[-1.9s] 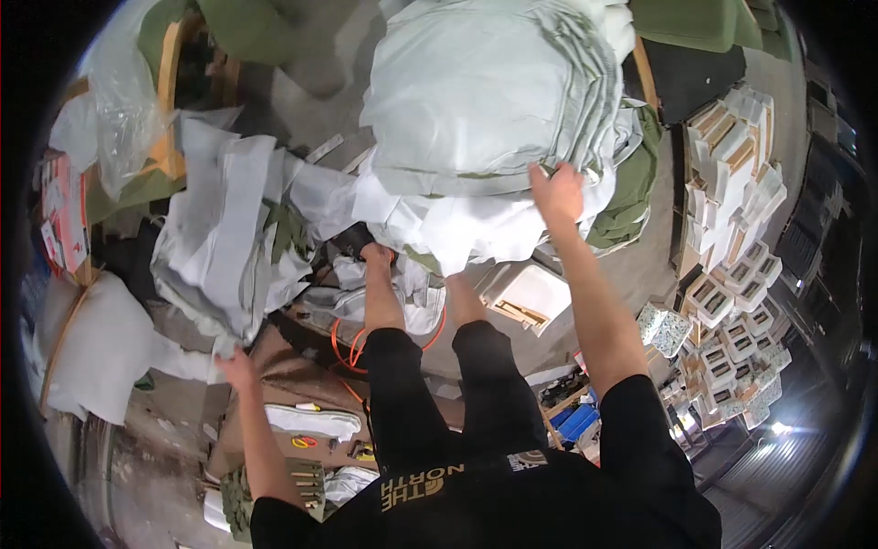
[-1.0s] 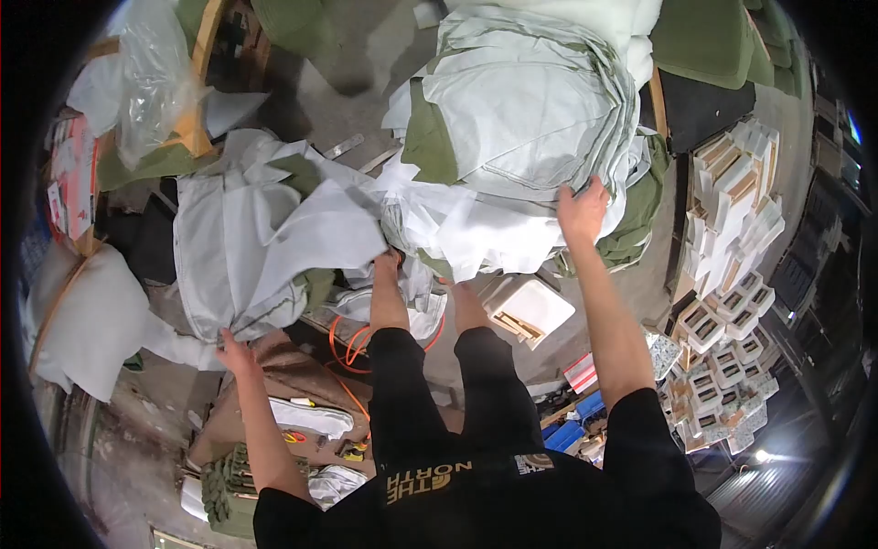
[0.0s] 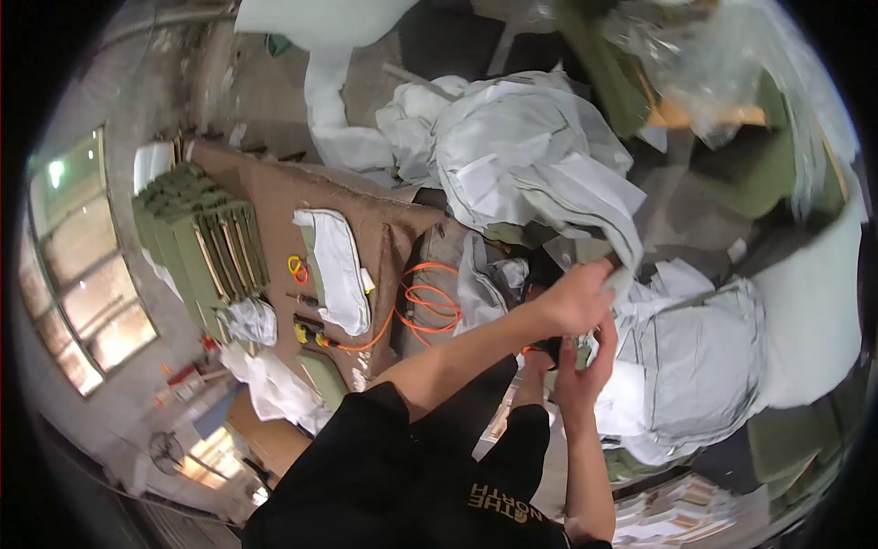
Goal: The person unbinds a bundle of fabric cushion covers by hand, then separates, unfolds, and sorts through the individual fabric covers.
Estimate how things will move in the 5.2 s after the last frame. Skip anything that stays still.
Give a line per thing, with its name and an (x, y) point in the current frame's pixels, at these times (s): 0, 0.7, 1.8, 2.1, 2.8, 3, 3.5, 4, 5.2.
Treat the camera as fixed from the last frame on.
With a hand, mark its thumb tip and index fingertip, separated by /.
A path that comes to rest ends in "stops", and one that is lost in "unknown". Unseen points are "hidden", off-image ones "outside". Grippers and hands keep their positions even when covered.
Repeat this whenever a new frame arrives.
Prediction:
small grey and green cover: hidden (369, 126) (374, 109) (468, 164) (425, 327) (315, 277) (338, 293) stops
bunch of green covers with grey lining: (648, 459) (648, 459) (648, 459) (648, 459) (648, 459) (648, 459) (648, 459) (648, 459) (639, 479)
left hand: (618, 289)/(615, 272) (400, 215)/(382, 199) (349, 193)/(330, 183) (347, 191)/(330, 179) (393, 338)/(374, 323) (306, 308)/(299, 310) (535, 457)/(543, 438) (518, 482)/(520, 472) (513, 498)/(515, 490)
right hand: (568, 342)/(599, 315) (478, 241)/(485, 226) (393, 98)/(402, 86) (482, 158)/(487, 161) (510, 399)/(525, 375) (531, 451)/(542, 440) (563, 460)/(564, 455) (555, 463)/(554, 458) (606, 488)/(603, 480)

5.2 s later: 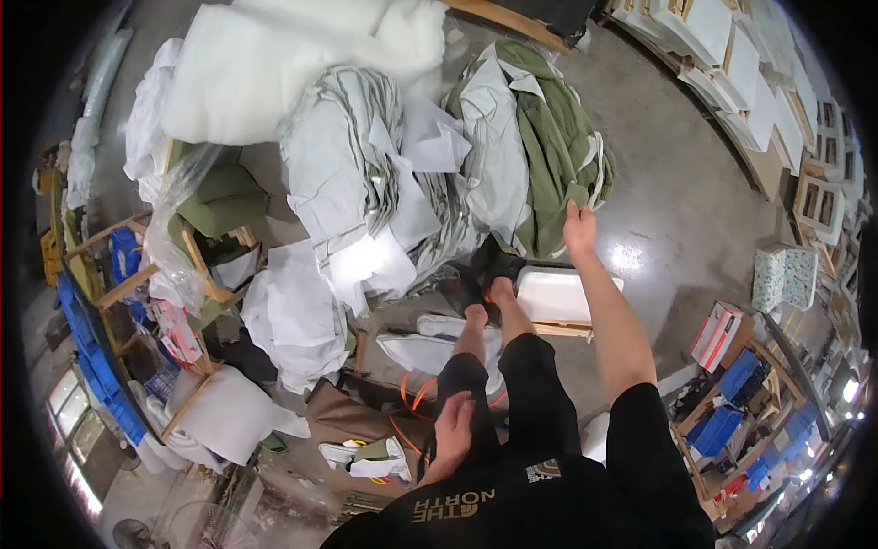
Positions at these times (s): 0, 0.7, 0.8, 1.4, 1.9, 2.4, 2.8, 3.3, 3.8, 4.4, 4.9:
bunch of green covers with grey lining: (542, 144) (570, 172) (598, 166) (612, 310) (588, 493) (594, 494) (572, 409) (587, 388) (500, 315) (497, 286) (509, 319)
left hand: (466, 405)/(468, 396) (487, 424)/(486, 416) (499, 422)/(499, 414) (663, 487)/(668, 467) outside outside (527, 513)/(513, 505) (607, 406)/(602, 411) (493, 367)/(473, 358) (508, 337)/(502, 330) (493, 361)/(494, 365)
right hand: (572, 199)/(571, 203) (631, 199)/(622, 199) (678, 194)/(659, 187) (646, 444)/(635, 428) outside outside (733, 360)/(730, 348) (594, 224)/(592, 229) (532, 190)/(538, 190) (526, 204)/(535, 204) (551, 188)/(565, 192)

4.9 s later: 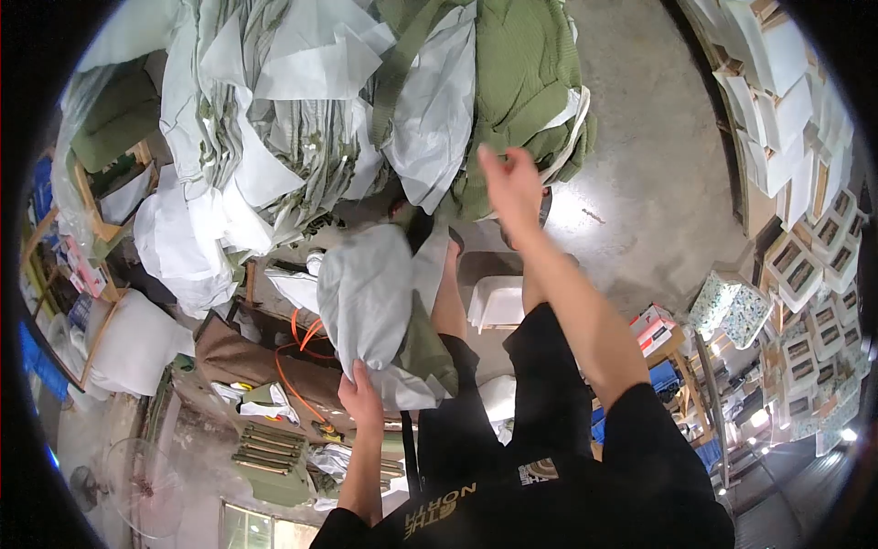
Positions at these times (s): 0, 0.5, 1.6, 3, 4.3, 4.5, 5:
bunch of green covers with grey lining: (384, 316) (396, 314) (415, 332) (412, 319) (417, 315) (419, 309) (426, 307)
left hand: (358, 362)/(363, 361) (395, 379)/(377, 373) (389, 367)/(390, 355) (399, 386)/(395, 377) (402, 386)/(397, 376) (400, 385)/(403, 373) (424, 381)/(409, 367)
right hand: (483, 151)/(506, 157) (445, 148)/(455, 151) (436, 322)/(437, 317) (468, 177)/(485, 147) (499, 196)/(507, 197) (436, 402)/(438, 393) (506, 134)/(541, 120)

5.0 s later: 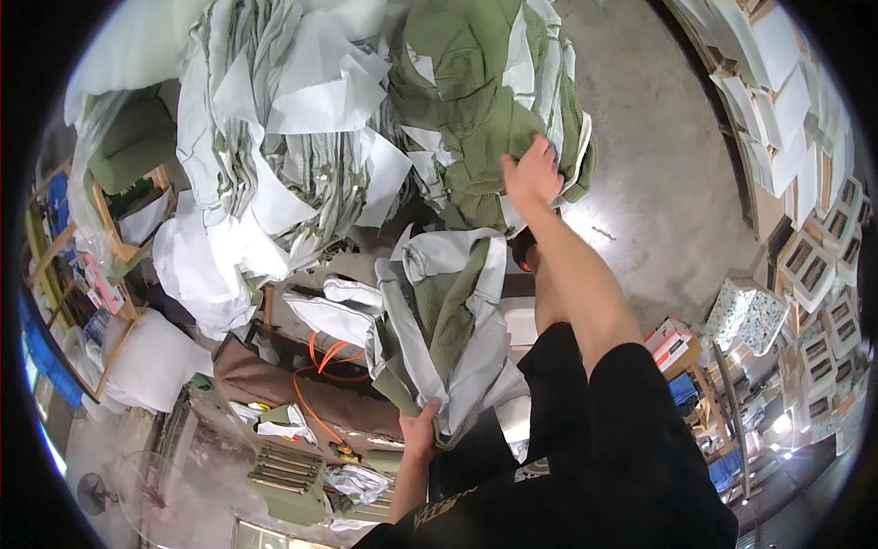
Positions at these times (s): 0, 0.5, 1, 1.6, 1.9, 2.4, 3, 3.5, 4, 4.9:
bunch of green covers with grey lining: (439, 329) (434, 327) (431, 328) (435, 320) (430, 324) (430, 324) (414, 319) (418, 321) (403, 323) (413, 350)
left hand: (437, 401)/(423, 387) (435, 402)/(421, 388) (432, 402)/(418, 388) (416, 403)/(429, 388) (435, 394)/(424, 382) (436, 393)/(422, 380) (432, 390)/(424, 379) (432, 389)/(425, 378) (425, 385)/(425, 378) (431, 427)/(424, 410)
right hand: (509, 158)/(542, 142) (541, 170)/(548, 177) (514, 141)/(531, 146) (440, 429)/(446, 420) (443, 327)/(448, 309) (518, 192)/(528, 190) (449, 308)/(455, 300) (469, 250)/(469, 239) (441, 414)/(443, 408) (468, 455)/(455, 445)

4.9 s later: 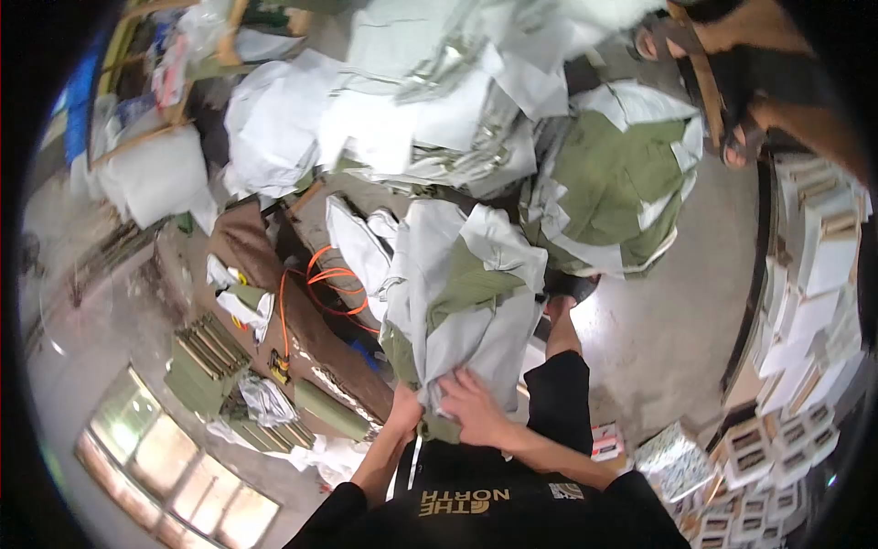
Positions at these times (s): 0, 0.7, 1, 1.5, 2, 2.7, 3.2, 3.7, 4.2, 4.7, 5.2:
bunch of green covers with grey lining: (460, 309) (362, 266) (321, 260) (317, 264) (314, 272) (336, 280) (344, 320) (336, 275) (276, 268) (226, 250) (163, 198)
pale grey cushion cover with white flaps: (412, 55) (412, 55) (384, 31) (194, 53) (252, 142) (274, 129) stops
left hand: (435, 381)/(429, 365) (286, 330)/(293, 302) (256, 310)/(274, 300) (259, 313)/(279, 307) (261, 316)/(285, 313) (277, 332)/(296, 328) (293, 400)/(306, 391) (256, 388)/(269, 376) (198, 398)/(202, 369) (141, 369)/(152, 355) (109, 269)/(117, 258)
right hand: (451, 423)/(446, 408) (400, 96)/(385, 58) (383, 65)/(390, 54) (94, 110)/(95, 100) (222, 169)/(222, 164) (421, 337)/(425, 336) (502, 416)/(509, 408) (444, 434)/(449, 424) (407, 438)/(417, 434) (327, 421)/(347, 407) (226, 378)/(241, 373)

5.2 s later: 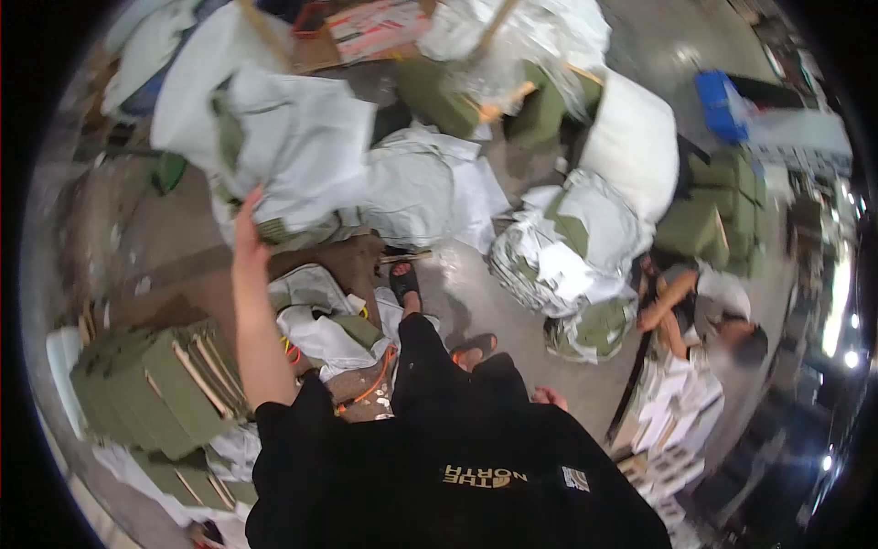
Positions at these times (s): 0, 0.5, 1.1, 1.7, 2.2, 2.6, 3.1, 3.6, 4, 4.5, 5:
bunch of green covers with grey lining: (295, 154) (305, 184) stops
left hand: (256, 190)/(267, 185) (344, 289)/(342, 287) (508, 359)/(504, 358) (618, 436)/(617, 427) (588, 422)/(588, 410) (527, 432)/(528, 416) (521, 478)/(518, 460) (531, 491)/(527, 480) (530, 485)/(533, 475) (545, 477)/(547, 469) (589, 463)/(588, 452)
right hand: (536, 393)/(534, 391) (519, 393)/(516, 390) (536, 455)/(534, 452) (485, 486)/(479, 479) (544, 486)/(549, 479) outside (543, 503)/(541, 497) (559, 509)/(557, 501) (564, 521)/(562, 512) (568, 500)/(560, 497) (606, 454)/(602, 452)

